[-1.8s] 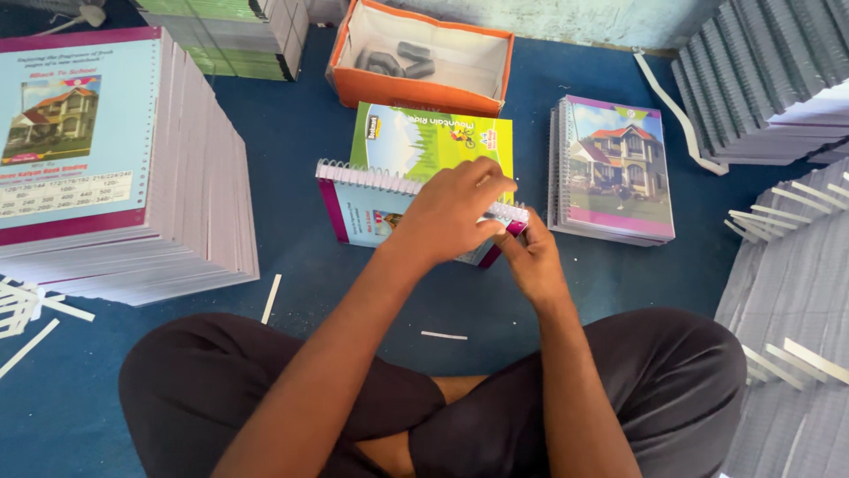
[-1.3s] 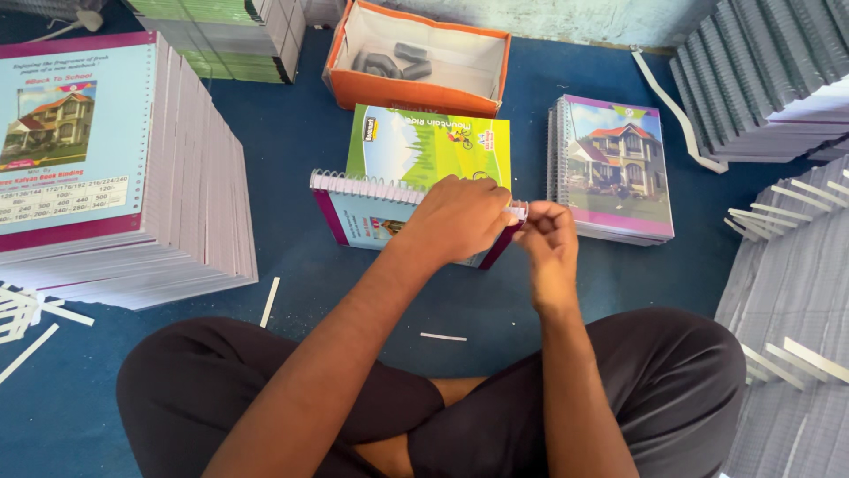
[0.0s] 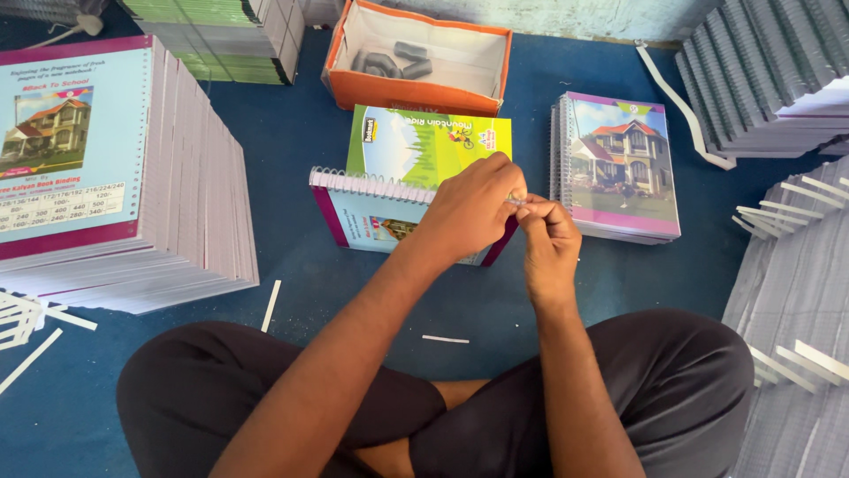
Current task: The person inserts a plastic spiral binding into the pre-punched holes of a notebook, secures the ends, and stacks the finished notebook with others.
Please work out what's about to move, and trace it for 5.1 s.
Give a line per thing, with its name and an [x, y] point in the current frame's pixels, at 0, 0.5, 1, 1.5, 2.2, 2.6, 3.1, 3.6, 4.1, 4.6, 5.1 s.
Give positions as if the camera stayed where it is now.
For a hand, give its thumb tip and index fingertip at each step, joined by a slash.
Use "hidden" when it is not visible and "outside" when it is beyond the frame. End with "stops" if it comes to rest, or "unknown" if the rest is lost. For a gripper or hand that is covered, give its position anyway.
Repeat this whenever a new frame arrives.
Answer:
spiral-bound notebook with house cover: [409, 216] [410, 217] [411, 214] [409, 215] [411, 215] [415, 214] [418, 218] [427, 219] stops
left hand: [512, 205]/[512, 198] [510, 218]/[514, 204] [518, 208]/[524, 190] [516, 208]/[518, 199] [519, 211]/[515, 197] [471, 218]/[477, 164] [348, 204]/[314, 155] [352, 208]/[334, 187] [338, 206]/[330, 176] [331, 209]/[318, 175] [410, 213]/[417, 192]
right hand: [525, 210]/[520, 209] [534, 203]/[527, 201] [538, 201]/[528, 201] [539, 200]/[529, 199] [526, 202]/[524, 201] [500, 224]/[511, 188] [484, 221]/[501, 202] [498, 216]/[508, 203] [491, 222]/[499, 208] [484, 236]/[499, 205] [482, 236]/[493, 221]

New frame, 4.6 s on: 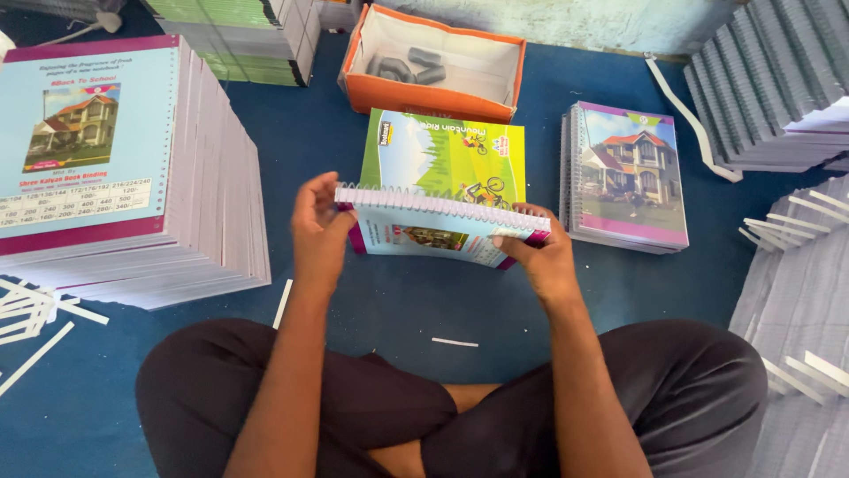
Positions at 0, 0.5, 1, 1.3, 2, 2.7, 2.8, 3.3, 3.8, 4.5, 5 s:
spiral-bound notebook with house cover: [439, 227] [442, 230] [454, 243] [486, 223] [497, 242] [449, 259] [435, 259] [438, 237] [436, 233] [428, 227] [426, 228]
left hand: [350, 211]/[338, 177] [428, 216]/[436, 196] [441, 213]/[437, 202] [469, 192]/[460, 181] [490, 187]/[489, 183] [439, 255]/[444, 233] [432, 254]/[428, 234] [441, 234]/[440, 213] [497, 244]/[509, 206] [535, 228]/[537, 209] [538, 228]/[536, 210]
right hand: [499, 241]/[515, 211] [497, 241]/[508, 226] [545, 217]/[585, 204] [554, 218]/[511, 230] [508, 232]/[481, 229] [515, 231]/[494, 226] [540, 231]/[521, 211] [517, 251]/[521, 206] [518, 244]/[520, 204] [543, 232]/[542, 221] [546, 228]/[536, 220]

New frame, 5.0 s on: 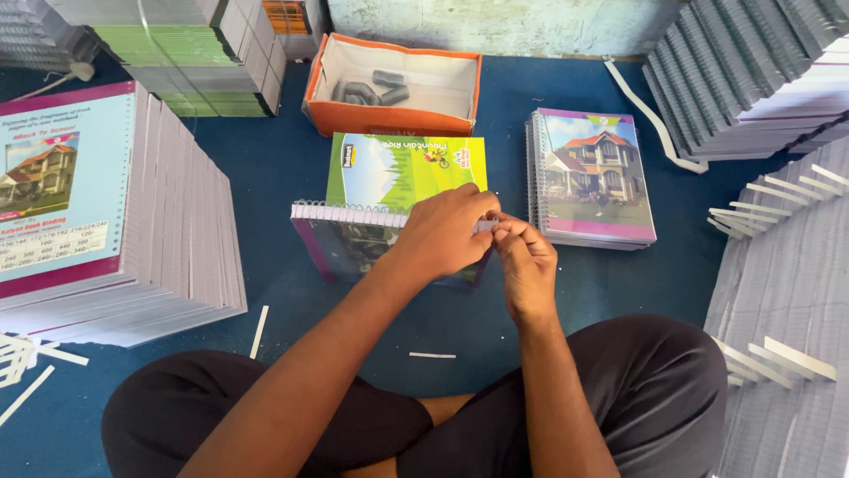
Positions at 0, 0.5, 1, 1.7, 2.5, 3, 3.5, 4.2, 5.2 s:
spiral-bound notebook with house cover: [387, 242] [389, 241] [391, 238] [390, 239] [389, 241] [387, 244] [403, 244] [405, 242] [399, 247]
left hand: [492, 234]/[489, 216] [493, 232]/[491, 215] [492, 230]/[494, 222] [492, 236]/[489, 234] [492, 235]/[492, 219] [490, 234]/[486, 220] [377, 236]/[379, 211] [342, 237]/[330, 215] [353, 246]/[345, 223]
right hand: [505, 233]/[495, 226] [503, 231]/[496, 225] [502, 226]/[495, 216] [506, 225]/[498, 219] [507, 222]/[505, 221] [503, 228]/[508, 222] [465, 245]/[479, 216] [469, 238]/[489, 219] [446, 254]/[458, 224]

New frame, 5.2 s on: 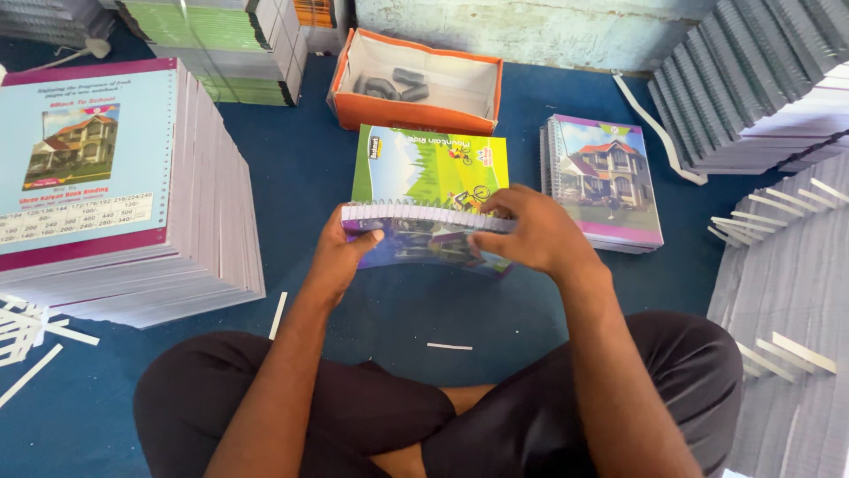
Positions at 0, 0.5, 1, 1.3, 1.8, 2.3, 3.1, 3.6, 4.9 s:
spiral-bound notebook with house cover: [430, 236] [427, 241] [501, 154] [598, 108] [617, 145] [597, 160] [595, 164] [603, 165] [611, 169]
left hand: [381, 234]/[374, 212] [379, 236]/[371, 211] [410, 181]/[406, 166] [533, 150]/[531, 140] [580, 145]/[574, 147] [567, 152]/[557, 154] [560, 156]/[554, 155] [564, 179]/[551, 156] [409, 181]/[400, 157]
right hand: [479, 243]/[490, 215] [441, 238]/[431, 212] [547, 153]/[533, 126] [651, 103]/[642, 81] [652, 144]/[653, 139] [630, 159]/[659, 146] [631, 165]/[645, 157] [639, 171]/[649, 178] [520, 197]/[538, 170]

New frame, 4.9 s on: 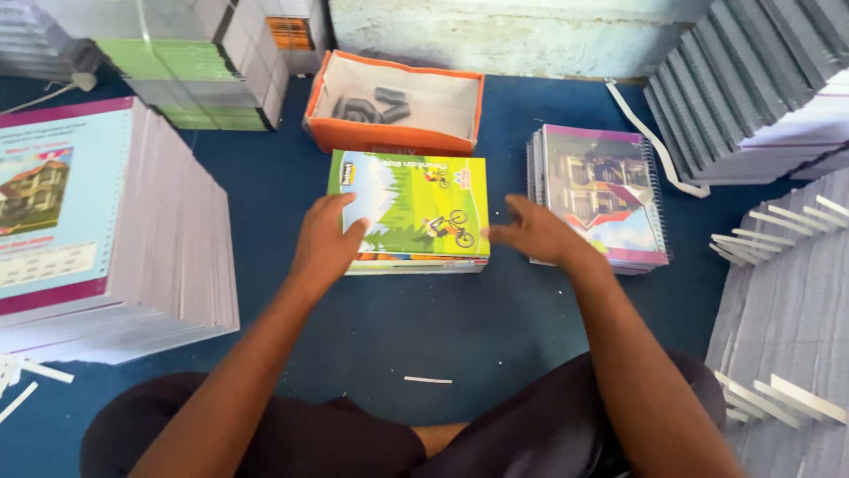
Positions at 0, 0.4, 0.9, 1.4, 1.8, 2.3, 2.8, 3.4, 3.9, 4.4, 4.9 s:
unbound punched notebook with house cover: [33, 206] [33, 206] [33, 206] [33, 206] [33, 206] [33, 206] [33, 206] [33, 206] [33, 206] [33, 206] outside
left hand: [361, 222]/[351, 196] [344, 263]/[324, 223] [346, 276]/[325, 231] [338, 271]/[313, 226] [332, 266]/[308, 227] [333, 272]/[322, 236] [310, 250]/[299, 213] [111, 189]/[87, 164] [125, 310]/[82, 237] [114, 298]/[60, 224] [81, 302]/[38, 215]
right hand: [486, 232]/[509, 195] [465, 266]/[476, 230] [468, 268]/[481, 232] [453, 255]/[473, 192] [423, 265]/[422, 235] [424, 265]/[423, 234] [424, 264]/[422, 232] stops

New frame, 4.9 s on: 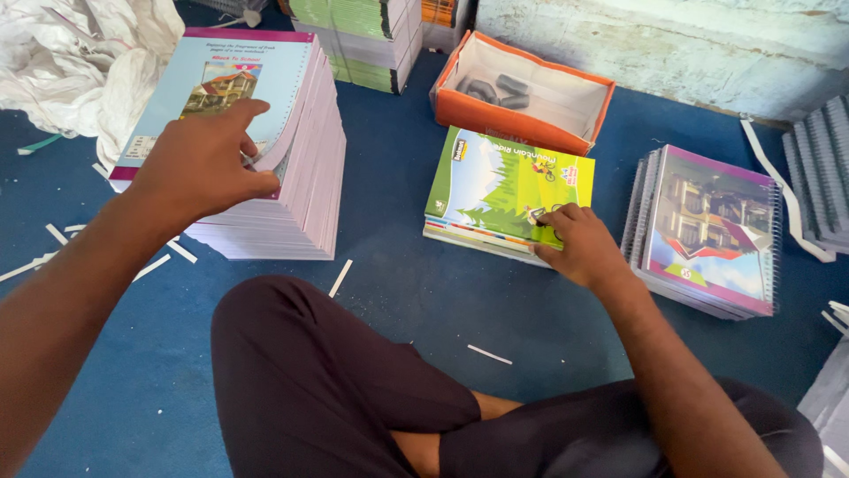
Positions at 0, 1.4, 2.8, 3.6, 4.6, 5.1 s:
unbound punched notebook with house cover: [220, 102] [214, 107] [214, 101] [312, 111] [477, 194] [485, 208]
left hand: [267, 187]/[258, 106] [268, 178]/[252, 100] [232, 177]/[234, 151] [368, 160]/[341, 136] [375, 141]/[444, 159] [427, 199]/[440, 196]
right hand: [536, 250]/[542, 221] [265, 251]/[282, 189] [297, 125]/[295, 158] [371, 126]/[370, 129] [600, 226]/[558, 187] [546, 254]/[526, 227]

